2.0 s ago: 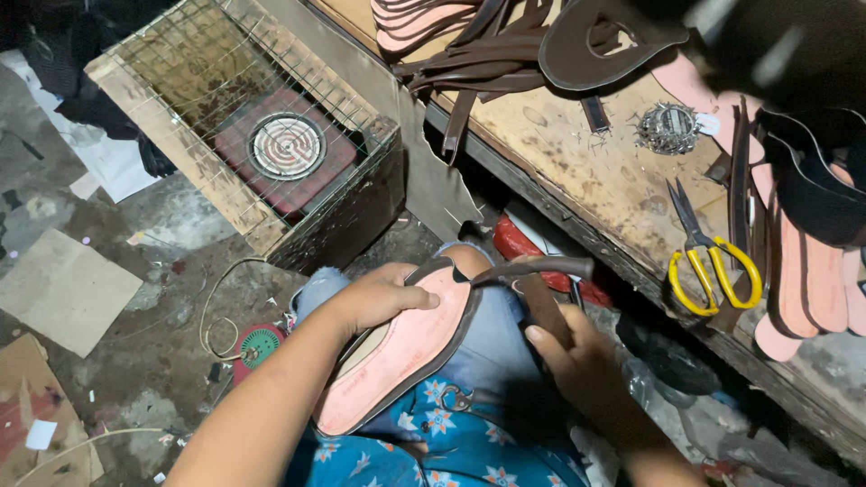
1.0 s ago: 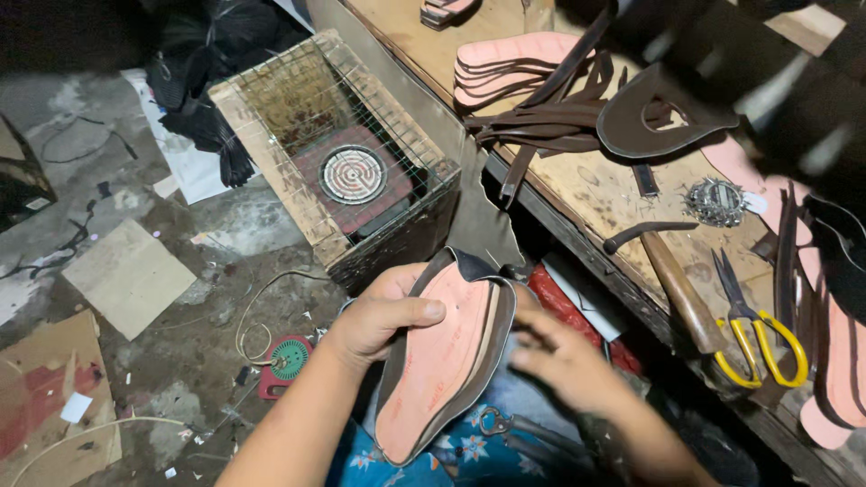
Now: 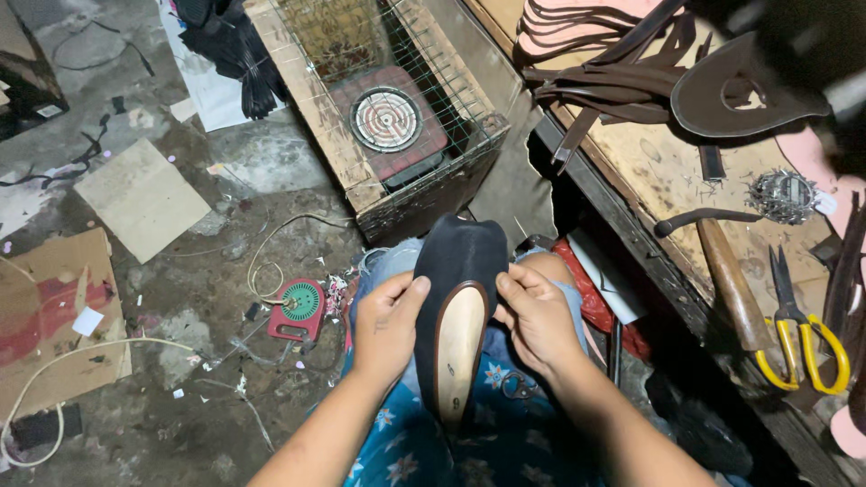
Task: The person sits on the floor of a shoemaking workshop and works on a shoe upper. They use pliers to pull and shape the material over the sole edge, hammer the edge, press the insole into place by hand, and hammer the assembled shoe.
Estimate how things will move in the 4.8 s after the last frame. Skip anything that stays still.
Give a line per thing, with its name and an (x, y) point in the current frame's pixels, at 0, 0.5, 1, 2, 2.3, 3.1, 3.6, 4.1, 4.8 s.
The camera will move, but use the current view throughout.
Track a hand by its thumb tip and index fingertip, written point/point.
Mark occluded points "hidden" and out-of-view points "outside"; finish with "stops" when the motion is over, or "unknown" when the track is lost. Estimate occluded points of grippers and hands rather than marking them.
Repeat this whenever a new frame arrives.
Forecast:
black shoe upper on a wooden last with pink insole: (457, 322) (452, 334) (476, 348) (473, 323) (478, 334) (491, 298) (496, 301) (487, 298) (525, 280)
metal lasting pliers: (530, 390) hidden hidden (556, 345) (561, 363) (537, 304) (534, 318) (541, 297) (608, 283)
left hand: (423, 286)/(434, 279) (413, 293)/(425, 293) (452, 317)/(520, 302) (527, 343)/(533, 304) (533, 359)/(540, 318) (517, 296)/(517, 268) (536, 292)/(548, 279) (532, 309)/(524, 275) (544, 290)/(537, 234)
right hand: (506, 281)/(499, 274) (497, 291)/(481, 288) (514, 305)/(497, 281) (549, 366)/(564, 342) (554, 386)/(578, 369) (531, 313)/(552, 310) (544, 341)/(556, 331) (541, 317)/(555, 302) (561, 301)/(588, 276)

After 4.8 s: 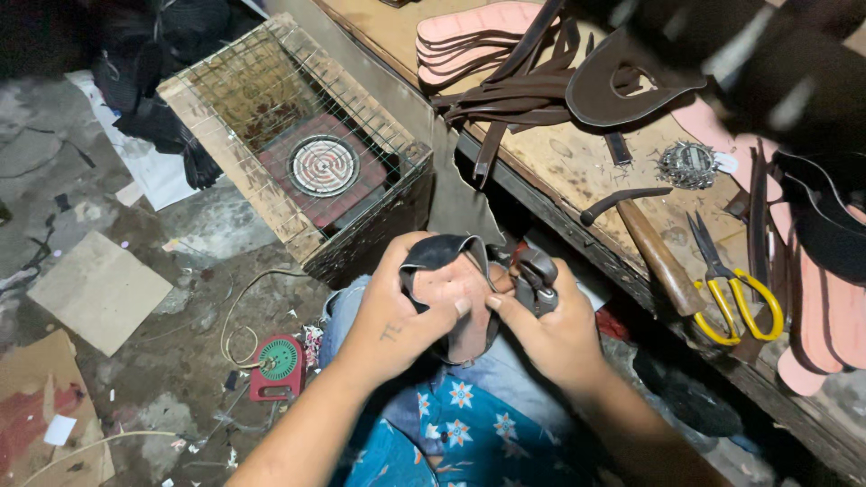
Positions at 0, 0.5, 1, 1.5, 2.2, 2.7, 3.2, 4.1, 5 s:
black shoe upper on a wooden last with pink insole: (451, 291) (429, 288) (450, 322) (398, 302) (387, 327) (386, 329) (391, 324) (392, 324) (339, 324)
metal lasting pliers: (536, 277) (554, 273) (526, 374) (397, 320) (406, 374) (393, 353) (389, 362) (407, 367) (467, 291)
left hand: (461, 297)/(449, 246) (436, 312)/(416, 279) (457, 363)/(447, 323) (357, 320)/(337, 299) (357, 382)/(363, 334) (354, 363)/(356, 326) (357, 364)/(363, 318) (350, 378)/(346, 331) (332, 322)/(328, 277)
right hand: (493, 303)/(513, 275) (518, 313)/(522, 273) (526, 410)/(507, 403) (393, 331)/(410, 316) (406, 401)/(405, 366) (389, 368)/(398, 340) (404, 388)/(415, 368) (414, 391)/(420, 367) (445, 320)/(447, 304)

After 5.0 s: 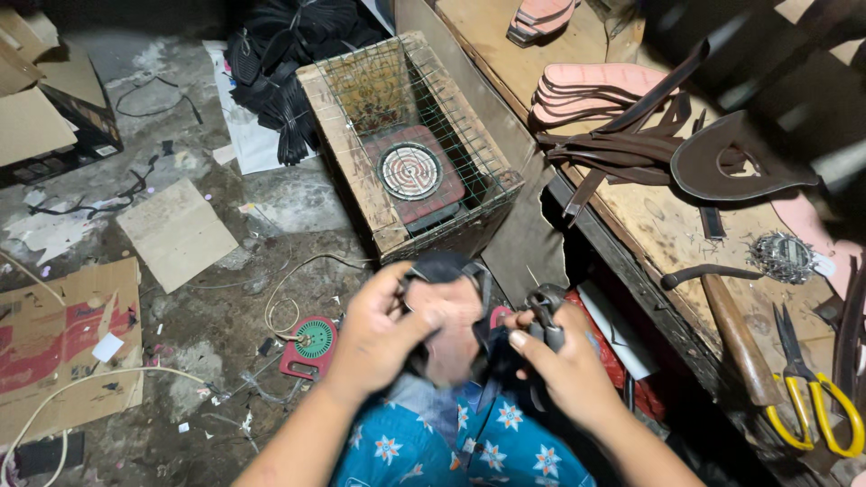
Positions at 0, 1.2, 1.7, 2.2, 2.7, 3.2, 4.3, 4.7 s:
black shoe upper on a wooden last with pink insole: (444, 318) (438, 321) (444, 367) (475, 335) (503, 334) (533, 354) (376, 192) (392, 186)
metal lasting pliers: (547, 322) (493, 401) (520, 367) (531, 356) (543, 392) hidden (591, 353) (618, 378)
left hand: (442, 314)/(442, 273) (406, 328)/(431, 313) (397, 308)/(425, 286) (474, 292)/(456, 266) (424, 354)/(502, 374) (423, 449)/(467, 350) (365, 210)/(337, 205) (378, 201)/(354, 197)
right hand: (520, 344)/(522, 330) (455, 432)/(475, 380) (500, 387)/(487, 364) (490, 384)/(495, 343) (525, 370)/(501, 320) (512, 349)/(500, 322) (590, 344)/(577, 340) (562, 392)/(562, 385)

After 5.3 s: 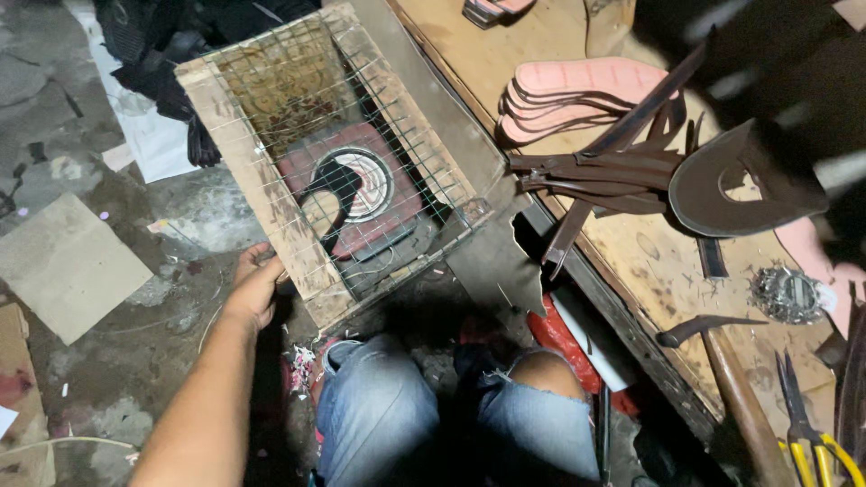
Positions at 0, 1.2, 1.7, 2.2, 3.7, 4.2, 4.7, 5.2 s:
black shoe upper on a wooden last with pink insole: (318, 210) (205, 412) (469, 479) outside (479, 442) (485, 466) (491, 399) (482, 412)
metal lasting pliers: (604, 440) (559, 482) (621, 441) outside (601, 464) (603, 479) (572, 384) (566, 410)
left hand: (300, 240)/(275, 228) outside/(139, 426) outside/(398, 436) outside (541, 460)/(559, 412) outside/(581, 446) (566, 405)/(561, 359) (544, 422)/(567, 377)
right hand: (529, 465)/(534, 433) outside/(554, 454) (613, 459)/(598, 393) outside/(583, 466) (588, 484)/(572, 444) outside/(597, 465) (553, 378)/(550, 375) (562, 440)/(572, 407)

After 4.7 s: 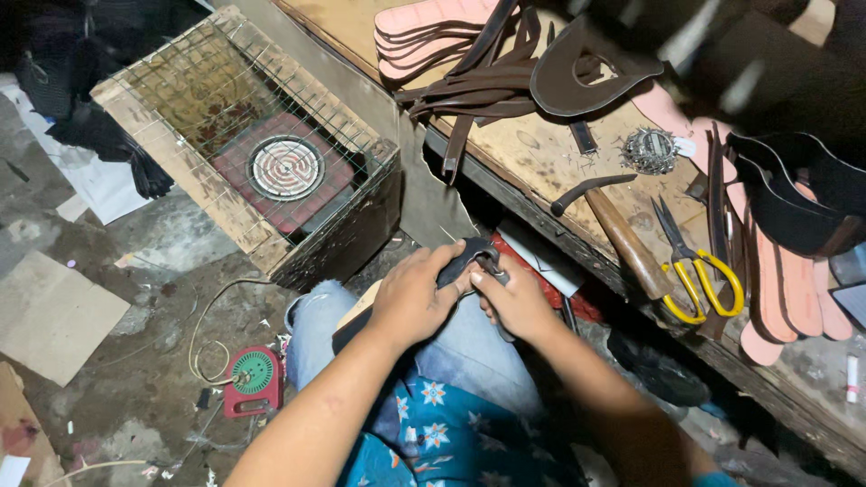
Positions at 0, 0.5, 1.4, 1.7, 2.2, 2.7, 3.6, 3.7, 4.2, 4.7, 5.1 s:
black shoe upper on a wooden last with pink insole: (410, 291) (407, 305) (407, 305) (411, 297) (419, 298) (415, 308) (416, 316) stops
metal lasting pliers: (495, 277) (489, 296) (482, 303) (476, 303) (481, 310) (494, 307) (497, 310) (498, 314) (488, 314) (498, 309) (502, 310)
left hand: (471, 278)/(462, 245) (462, 301)/(468, 257) (452, 313)/(463, 262) (449, 309)/(454, 254) (455, 292)/(455, 253) (461, 311)/(459, 262) (471, 313)/(456, 277) (471, 320)/(457, 282) (461, 307)/(463, 267) (468, 304)/(462, 264) (471, 309)/(470, 273)
right hand: (476, 275)/(479, 278) (488, 318)/(496, 294) (479, 325)/(502, 316) (469, 307)/(477, 296) (479, 333)/(486, 310) (483, 318)/(493, 301) (504, 332)/(503, 298) (506, 339)/(517, 323) (492, 341)/(497, 311) (499, 330)/(497, 288) (483, 316)/(491, 304)

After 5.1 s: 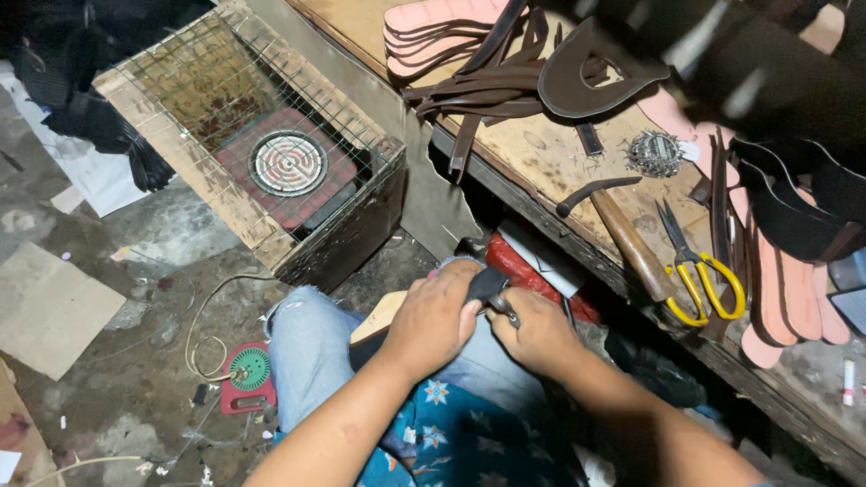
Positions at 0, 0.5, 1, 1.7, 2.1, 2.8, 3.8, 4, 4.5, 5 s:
metal lasting pliers: (506, 310) (496, 309) (500, 305) (512, 308) (499, 309) (497, 311) (487, 331) (476, 318) (494, 314) (473, 318)
left hand: (476, 309)/(476, 273) (476, 291)/(474, 266) (481, 293)/(474, 272) (490, 304)/(479, 290) (489, 299)/(475, 293) (481, 301)/(479, 286) (470, 318)/(476, 295) (464, 304)/(472, 290) (466, 312)/(472, 292) (463, 302)/(473, 287)
right hand: (488, 316)/(495, 304) (496, 329)/(508, 300) (507, 322)/(513, 305) (521, 330)/(531, 318) (506, 328)/(511, 312) (497, 336)/(500, 315) (494, 339)/(505, 332) (487, 329)/(493, 320) (493, 344)/(502, 324) (486, 329)/(494, 325)

